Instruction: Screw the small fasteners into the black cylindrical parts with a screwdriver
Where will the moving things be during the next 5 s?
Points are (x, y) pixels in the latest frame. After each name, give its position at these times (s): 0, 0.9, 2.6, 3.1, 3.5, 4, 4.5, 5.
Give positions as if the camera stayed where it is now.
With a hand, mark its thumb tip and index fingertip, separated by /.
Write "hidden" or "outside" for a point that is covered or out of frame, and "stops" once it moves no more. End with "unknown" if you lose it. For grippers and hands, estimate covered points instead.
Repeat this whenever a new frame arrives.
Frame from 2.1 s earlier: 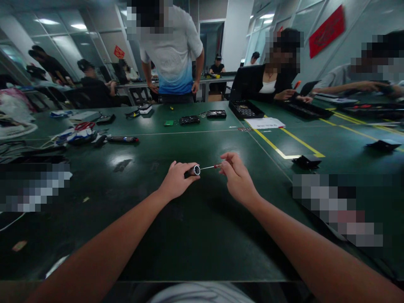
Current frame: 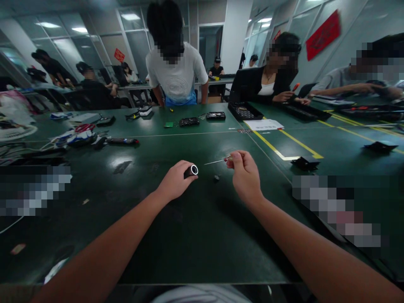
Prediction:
black cylindrical part with silver rim: (192, 171) (206, 173) hidden (65, 185) stops
left hand: (196, 176)/(197, 169) (210, 177)/(211, 176) unknown
right hand: (235, 153)/(229, 156) (243, 150)/(237, 151) (234, 153)/(228, 156) (232, 154)/(226, 157) stops

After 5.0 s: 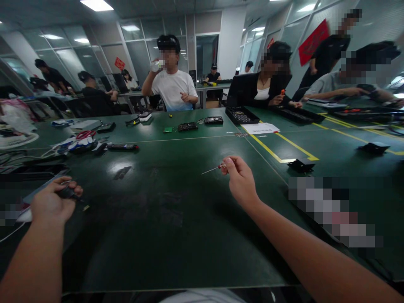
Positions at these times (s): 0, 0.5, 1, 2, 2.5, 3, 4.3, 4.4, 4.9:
black cylindrical part with silver rim: (67, 193) (71, 193) (101, 177) (196, 178) stops
small screwdriver with clear and red handle: (219, 167) (217, 165) (216, 169) (213, 172) (214, 172) (216, 169) (214, 175) stops
left hand: (69, 188)/(66, 180) (71, 189)/(68, 180) (104, 174)/(105, 165) (201, 184)/(202, 173) stops
right hand: (226, 159)/(222, 162) (212, 173)/(210, 164) (211, 179)/(206, 167) (221, 166)/(218, 164) (217, 170)/(214, 168) (222, 163)/(219, 165) (221, 170)/(214, 168) stops

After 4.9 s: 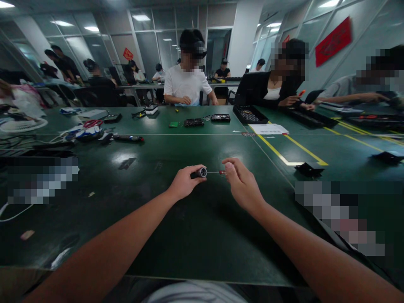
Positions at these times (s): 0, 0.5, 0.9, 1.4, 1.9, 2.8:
black cylindrical part with silver rim: (200, 173) (201, 173) (202, 174) (200, 173) (199, 171) (195, 163)
small screwdriver with clear and red handle: (220, 173) (221, 169) (223, 169) (228, 168) (233, 161) (229, 163)
small dark insert piece: hidden hidden hidden (212, 172) (212, 172) (203, 169)
left hand: (204, 179)/(206, 169) (206, 180)/(207, 169) (206, 181)/(208, 170) (205, 178)/(207, 170) (203, 175)/(204, 166) (200, 165)/(201, 167)
right hand: (227, 166)/(220, 165) (226, 166)/(229, 165) (230, 161)/(227, 164) (236, 156)/(234, 165) (245, 152)/(240, 158) (241, 154)/(235, 159)

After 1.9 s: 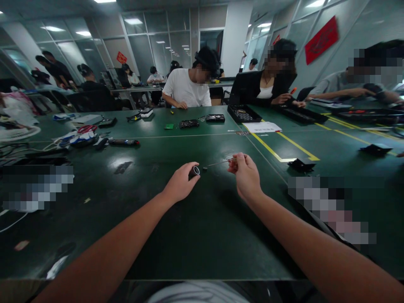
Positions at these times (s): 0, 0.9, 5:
black cylindrical part with silver rim: (194, 172) (190, 165) (32, 203)
small screwdriver with clear and red handle: (227, 161) (223, 163) (220, 167)
small dark insert piece: (205, 169) (196, 170) hidden
left hand: (199, 176)/(199, 166) (196, 166)/(197, 168) (42, 195)/(45, 194)
right hand: (238, 151)/(233, 157) (234, 154)/(229, 159) (227, 155)/(223, 161)

